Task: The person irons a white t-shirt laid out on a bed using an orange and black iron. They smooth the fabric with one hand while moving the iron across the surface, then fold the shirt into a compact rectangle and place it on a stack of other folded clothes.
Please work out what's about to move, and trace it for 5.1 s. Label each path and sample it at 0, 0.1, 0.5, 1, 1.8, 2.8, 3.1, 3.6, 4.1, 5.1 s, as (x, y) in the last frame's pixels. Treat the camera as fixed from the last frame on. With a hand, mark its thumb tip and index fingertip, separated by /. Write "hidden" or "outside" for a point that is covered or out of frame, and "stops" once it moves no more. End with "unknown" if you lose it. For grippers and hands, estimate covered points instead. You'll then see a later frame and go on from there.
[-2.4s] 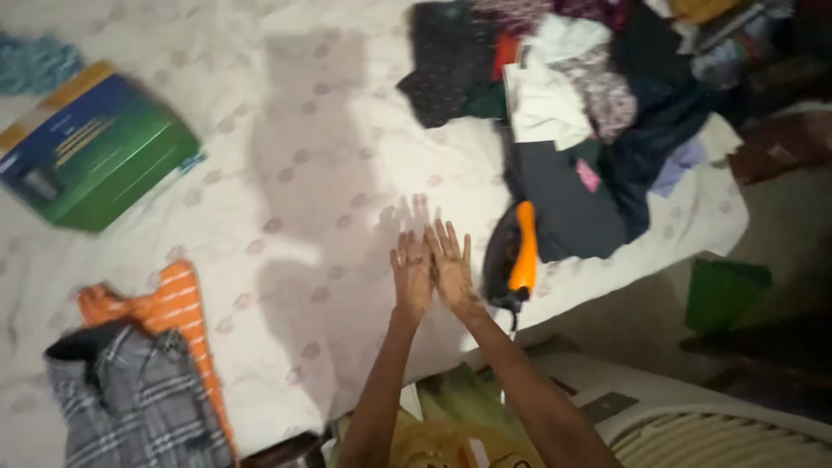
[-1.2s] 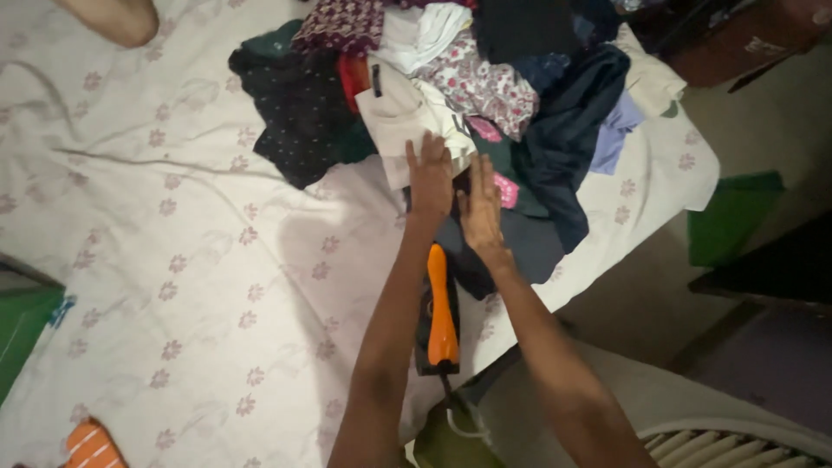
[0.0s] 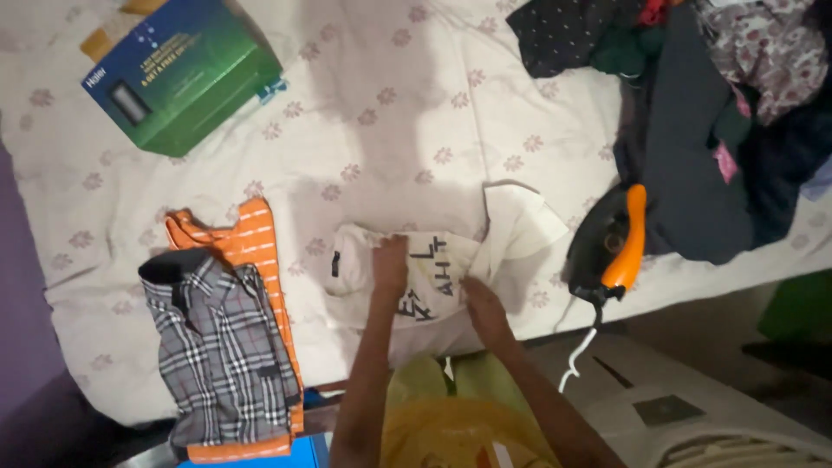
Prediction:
white t-shirt: (442, 266) (440, 268) (428, 283) (366, 160) (402, 225) (442, 201) (440, 202) (440, 204) stops
orange and black iron: (611, 244) (611, 244) (611, 244) (611, 244) (611, 244) (611, 244) (616, 238) (649, 237) (533, 220) (544, 188)
left hand: (400, 259)/(403, 243) (403, 255)/(406, 234) (380, 265)/(389, 258) (249, 211)/(250, 185) (459, 238)/(461, 219) (551, 136)/(568, 109) (520, 227)/(524, 198) (533, 300)/(547, 291) (472, 270)/(481, 241) (556, 219)/(528, 196)
right hand: (470, 303)/(461, 283) (462, 280)/(455, 258) (445, 276)/(439, 260) (544, 149)/(525, 133) (523, 254)/(543, 231) (585, 247)/(594, 227) (597, 264)/(638, 249) (639, 273)/(662, 265) (529, 244)/(546, 226) (567, 265)/(579, 238)

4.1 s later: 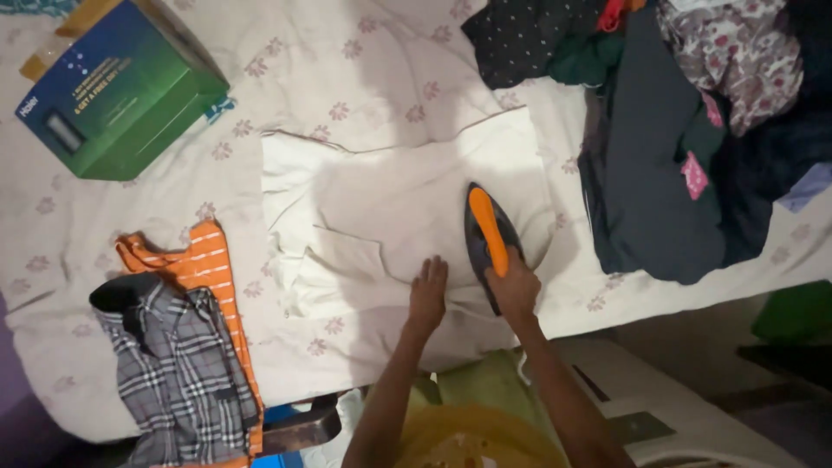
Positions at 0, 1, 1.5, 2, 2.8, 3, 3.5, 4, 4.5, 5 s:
white t-shirt: (406, 218) (406, 218) (406, 218) (406, 218) (406, 218) (406, 218) (406, 218) (406, 218) (409, 246) (404, 263)
orange and black iron: (490, 241) (500, 210) (504, 224) (474, 217) (490, 205) (488, 206) (434, 204) (389, 242) (350, 316) (338, 352)
left hand: (434, 288)/(443, 259) (516, 238)/(488, 214) (508, 254)/(494, 224) (480, 244)/(460, 219) (442, 241)/(429, 219) (433, 254)/(423, 221) (382, 236)/(369, 208) (317, 281)/(320, 266) (334, 387)/(333, 374) (298, 375)/(298, 373)
right hand: (488, 264)/(505, 245) (529, 284)/(541, 257) (526, 285)/(550, 259) (525, 287)/(548, 259) (469, 240)/(493, 221) (479, 230)/(499, 203) (431, 235)/(447, 211) (396, 268)/(404, 235) (361, 336)/(359, 305) (347, 380)/(345, 346)

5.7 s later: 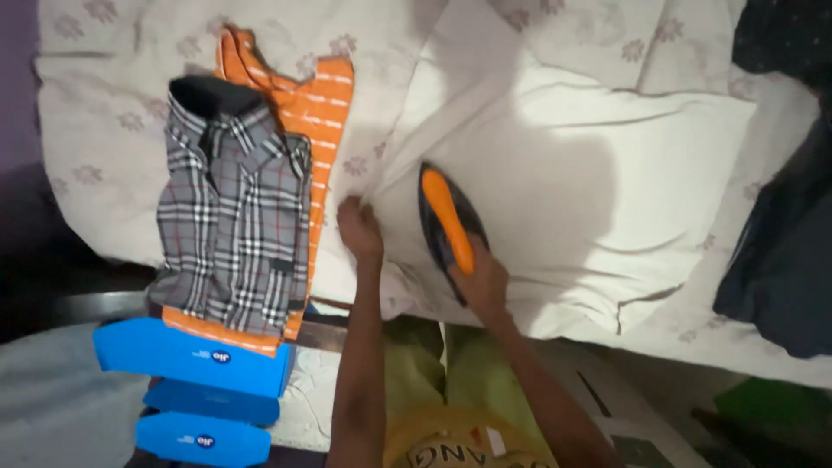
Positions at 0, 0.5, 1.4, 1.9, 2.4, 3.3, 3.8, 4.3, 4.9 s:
white t-shirt: (553, 195) (564, 174) (593, 178) (570, 184) (567, 196) (559, 185) stops
orange and black iron: (450, 229) (466, 202) (540, 173) (613, 237) (655, 274) (571, 222) (493, 215) (459, 200) (457, 235)
left hand: (365, 202)/(357, 194) (416, 117)/(409, 107) (562, 209)/(536, 178) (594, 267)/(595, 240) (645, 300)/(650, 274) (565, 251)/(552, 231) (497, 239)/(475, 224) (470, 224)/(450, 219) (408, 264)/(396, 236)
right hand: (452, 264)/(468, 233) (472, 235)/(493, 205) (585, 269)/(603, 252) (649, 303)/(668, 303) (667, 321)/(687, 321) (631, 311)/(665, 298) (617, 308)/(650, 275) (538, 283)/(556, 257) (457, 263)/(464, 243)

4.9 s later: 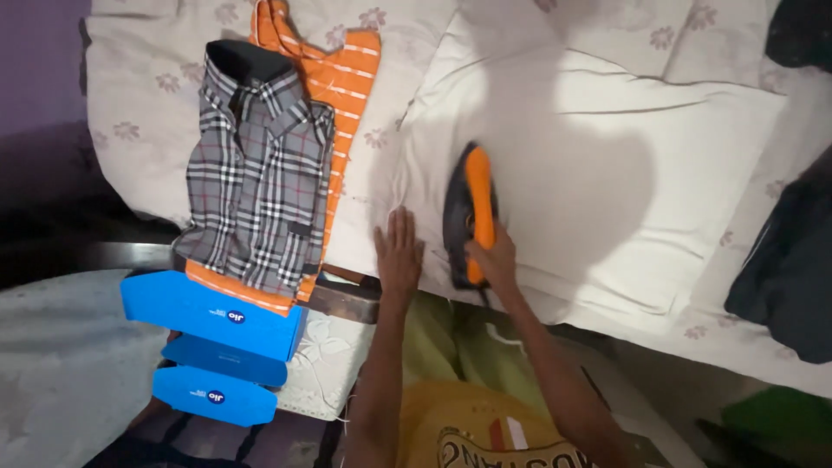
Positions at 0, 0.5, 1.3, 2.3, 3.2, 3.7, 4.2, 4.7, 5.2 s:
white t-shirt: (572, 175) (572, 175) (572, 175) (572, 175) (572, 175) (572, 175) (575, 169) (594, 153) (596, 149)
orange and black iron: (472, 214) (451, 223) (547, 142) (599, 224) (729, 284) (771, 304) stops
left hand: (421, 241)/(411, 212) (410, 244)/(400, 213) (473, 161)/(467, 123) (501, 206)/(491, 173) (597, 282)/(604, 242) (540, 285)/(566, 260) (436, 247)/(451, 230) (469, 138)/(487, 109) (474, 190)/(470, 154)
right hand: (469, 242)/(478, 224) (448, 255)/(467, 228) (535, 168)/(546, 159) (597, 244)/(612, 232) (730, 307)/(744, 295) (618, 315)/(643, 280) (680, 299)/(680, 291) (721, 237)/(739, 219) (665, 257)/(714, 244)

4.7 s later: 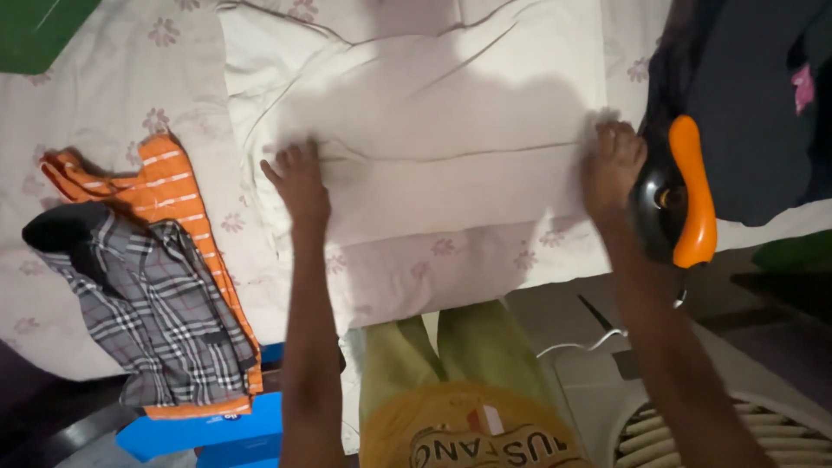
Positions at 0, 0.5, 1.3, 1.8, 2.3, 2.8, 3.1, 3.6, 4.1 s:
left hand: (306, 181)/(308, 144) (335, 227)/(310, 199) (290, 242)/(258, 229) (286, 242)/(267, 231) (253, 194)/(241, 181) (270, 171)/(265, 165) (280, 169)/(264, 152) (360, 209)/(336, 182) (547, 234)/(545, 198)
right hand: (590, 157)/(598, 130) (548, 199)/(585, 166) (375, 258)/(360, 225) (325, 265)/(306, 230) (324, 153)/(315, 134) (328, 156)/(330, 136) (326, 182)/(321, 134) (466, 213)/(485, 182) (640, 213)/(690, 187)

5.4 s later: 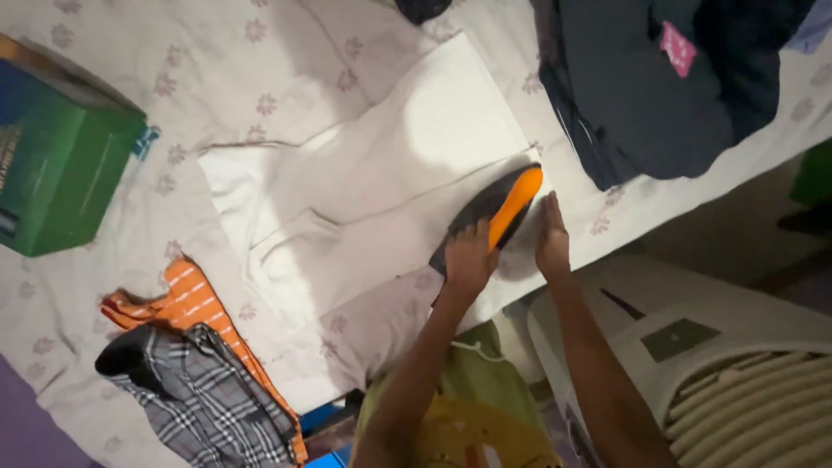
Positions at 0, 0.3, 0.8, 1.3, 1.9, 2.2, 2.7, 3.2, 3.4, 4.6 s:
orange and black iron: (497, 214) (496, 196) (449, 203) (415, 228) (376, 216) (362, 240) (335, 249) (285, 243) (284, 254) (373, 241)
left hand: (496, 251)/(486, 217) (495, 224)/(485, 203) (459, 233)/(440, 205) (424, 255)/(405, 228) (386, 246)/(368, 232) (378, 269)/(355, 252) (352, 279)/(331, 269) (314, 276)/(292, 274) (310, 281)/(290, 281) (341, 265)/(308, 250)
right hand: (548, 227)/(545, 194) (519, 225)/(522, 201) (519, 232)/(515, 191) (492, 243)/(485, 202) (458, 249)/(441, 215) (445, 257)/(425, 226) (425, 253)/(406, 226) (401, 265)/(376, 238) (396, 275)/(372, 253) (379, 267)/(387, 242)

